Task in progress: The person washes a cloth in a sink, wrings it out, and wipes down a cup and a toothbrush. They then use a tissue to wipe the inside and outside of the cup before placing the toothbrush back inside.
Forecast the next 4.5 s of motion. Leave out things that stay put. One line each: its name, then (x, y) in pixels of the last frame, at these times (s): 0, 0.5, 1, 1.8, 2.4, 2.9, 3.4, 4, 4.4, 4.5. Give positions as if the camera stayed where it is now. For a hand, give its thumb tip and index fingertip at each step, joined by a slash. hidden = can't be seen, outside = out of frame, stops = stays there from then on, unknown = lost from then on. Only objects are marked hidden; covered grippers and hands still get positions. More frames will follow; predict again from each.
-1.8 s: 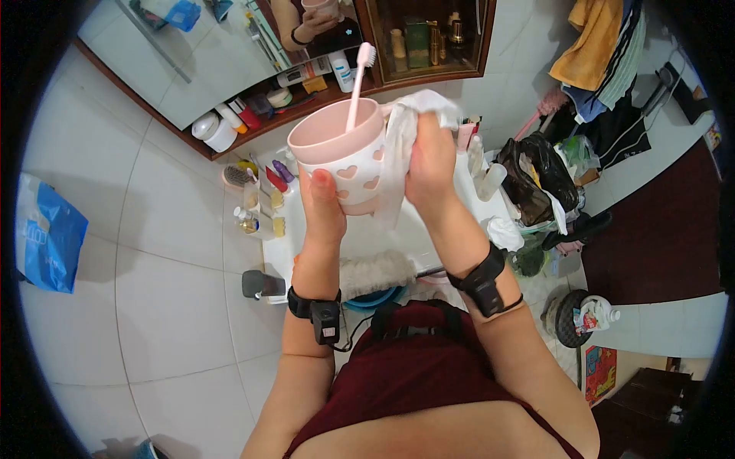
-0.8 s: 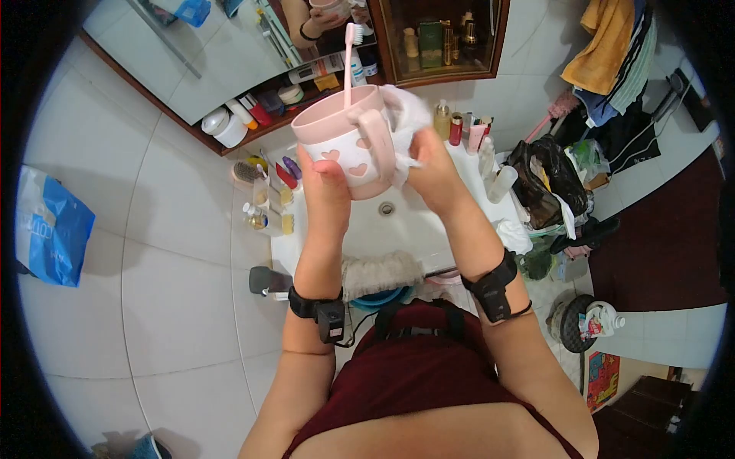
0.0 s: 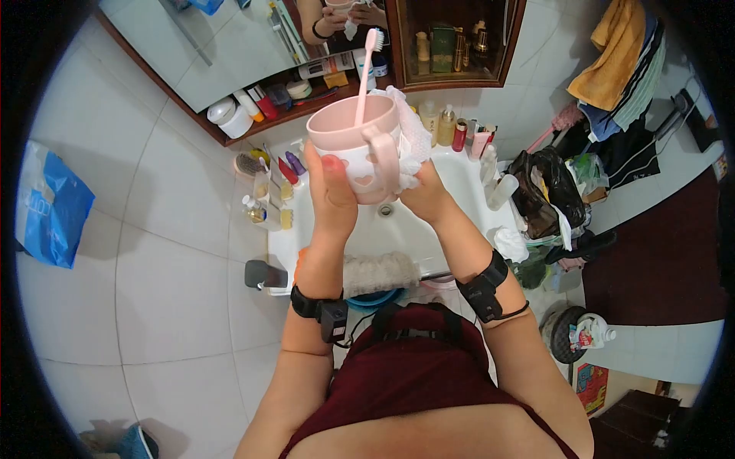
pink and white heart-patterned cup: (357, 149) (374, 157) (375, 148) (362, 140) (360, 144) (373, 152) (372, 154) (369, 159) (372, 155) (373, 164)
pink toothbrush: (365, 80) (386, 97) (407, 131) (404, 94) (399, 91) (404, 95) (392, 97) (388, 102) (398, 109) (399, 116)
thin white cloth: (411, 134) (426, 118) (423, 153) (393, 133) (398, 133) (422, 143) (420, 139) (424, 138) (412, 147) (428, 133)
left hand: (326, 157)/(328, 123) (349, 186)/(344, 132) (376, 160)/(328, 116) (395, 174)/(321, 123) (390, 179)/(317, 125) (384, 181)/(327, 120) (384, 185)/(319, 128) (379, 193)/(325, 137) (402, 196)/(320, 137) (397, 202)/(322, 142)
right hand: (375, 170)/(373, 123) (414, 121)/(400, 103) (405, 146)/(402, 122) (378, 137)/(388, 107) (385, 141)/(379, 123) (404, 142)/(396, 113) (391, 150)/(390, 125) (393, 147)/(394, 124) (393, 141)/(392, 124) (410, 127)/(393, 121)

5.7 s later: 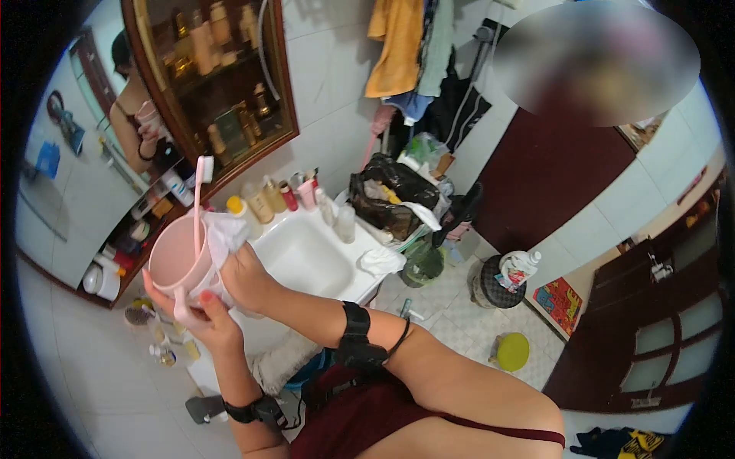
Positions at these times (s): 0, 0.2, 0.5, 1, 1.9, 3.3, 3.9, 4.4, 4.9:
pink and white heart-patterned cup: (191, 264) (222, 275) (202, 251) (218, 279) (195, 283) (200, 286) (185, 269) (196, 259) (198, 255)
pink toothbrush: (197, 207) (213, 209) (214, 201) (217, 202) (194, 221) (197, 225) (178, 204) (169, 215) (154, 250)
thin white cloth: (226, 235) (220, 204) (237, 257) (224, 213) (222, 287) (236, 237) (238, 284) (249, 271) (245, 286)
left hand: (203, 290)/(164, 273) (223, 301)/(172, 274) (213, 284)/(180, 266) (214, 305)/(172, 273) (191, 306)/(174, 279) (174, 314)/(162, 278) (166, 299)/(156, 276) (205, 270)/(167, 256) (211, 269)/(181, 268)
right hand: (210, 246)/(199, 229) (217, 197)/(187, 228) (226, 277)/(219, 259) (216, 214)/(185, 228) (204, 289)/(193, 241) (210, 231)/(189, 233) (228, 243)/(199, 249) (237, 223)/(205, 225) (233, 238)/(202, 239)

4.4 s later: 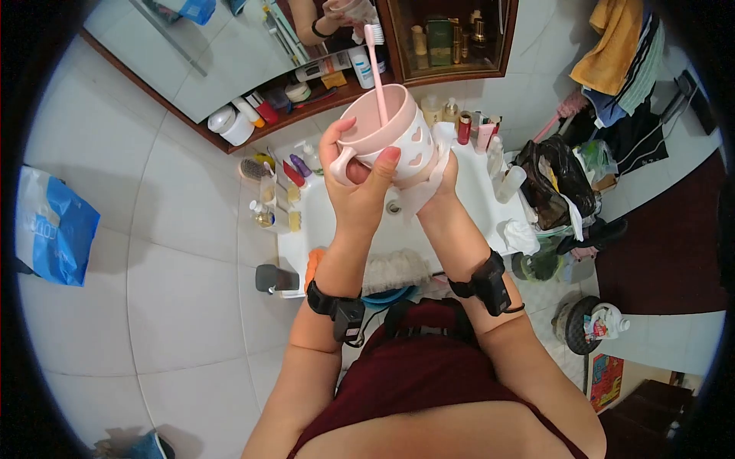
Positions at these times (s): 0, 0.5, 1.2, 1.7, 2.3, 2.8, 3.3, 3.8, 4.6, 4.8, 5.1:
pink and white heart-patterned cup: (388, 137) (383, 135) (331, 143) (306, 193) (306, 201) (312, 193) stops
pink toothbrush: (377, 78) (331, 107) (273, 126) (269, 179) (284, 187) (288, 183) (289, 191) stops
thin white cloth: (428, 178) (416, 191) (417, 181) (413, 193) (389, 146) (397, 199) (373, 184) (387, 190) stops
chrome faucet lever: hidden hidden hidden (361, 131) (366, 128) (379, 131) stops
left hand: (397, 153)/(349, 119) (391, 156)/(354, 139) (329, 168)/(295, 159) (315, 214)/(289, 208) (315, 217)/(294, 216) (320, 207)/(300, 209) stops
right hand: (440, 125)/(401, 111) (427, 138)/(393, 122) (428, 147)/(394, 135) (419, 161)/(397, 160) (389, 120)/(381, 123) (389, 186)/(385, 187) (377, 165)/(363, 168) (387, 178)/(383, 179) (378, 178)/(376, 176) (383, 181)/(379, 181) (389, 168)/(378, 179)

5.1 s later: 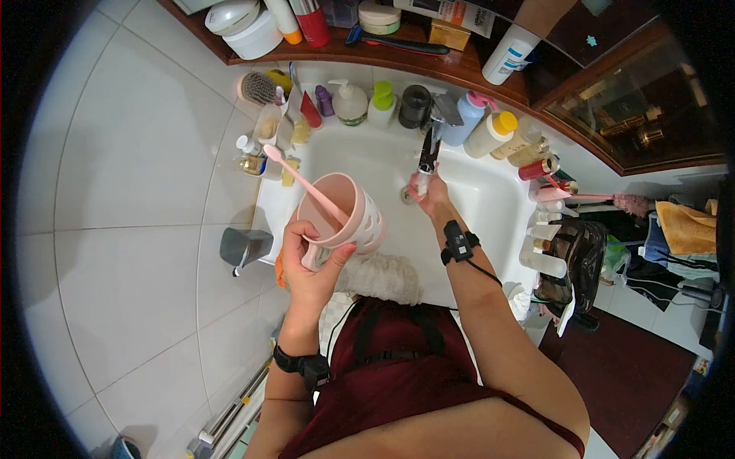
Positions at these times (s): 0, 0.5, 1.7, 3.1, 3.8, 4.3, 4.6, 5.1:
pink and white heart-patterned cup: (341, 216) (342, 220) (340, 226) (325, 247) (303, 297) (326, 339) (390, 370) (444, 397)
pink toothbrush: (307, 185) (308, 189) (305, 196) (287, 208) (264, 258) (279, 308) (342, 350) (410, 392)
thin white cloth: (423, 184) (419, 185) (421, 179) hidden (439, 236) (457, 288) (479, 301) (521, 323)
left hand: (350, 247)/(316, 235) (352, 251)/(318, 239) (352, 259)/(317, 245) (336, 282)/(298, 266) (306, 323)/(276, 304) (328, 363)/(297, 341) (387, 388)/(357, 372) (437, 408)/(413, 401)
right hand: (435, 164)/(416, 168) (420, 172)/(417, 164) (443, 161)/(417, 160) (456, 180)/(453, 195) (455, 234)/(447, 220) (465, 277)/(465, 275) (495, 292)/(492, 291) (548, 316)/(535, 303)

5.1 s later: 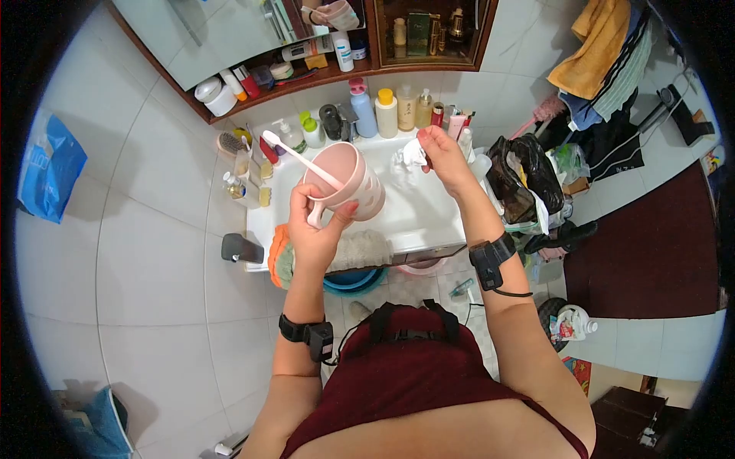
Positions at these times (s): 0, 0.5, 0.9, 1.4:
pink and white heart-patterned cup: (345, 182) (344, 170) (345, 161) (348, 143)
pink toothbrush: (303, 161) (304, 146) (308, 136) (314, 121)
thin white cloth: (411, 156) (402, 165) (428, 158) (371, 164)
left hand: (353, 206)/(324, 194) (352, 190)/(323, 180) (353, 182)/(324, 168) (353, 163)/(330, 155)
right hand: (416, 133)/(411, 140) (410, 157)/(408, 148) (429, 139)/(427, 136) (384, 166)/(380, 141)

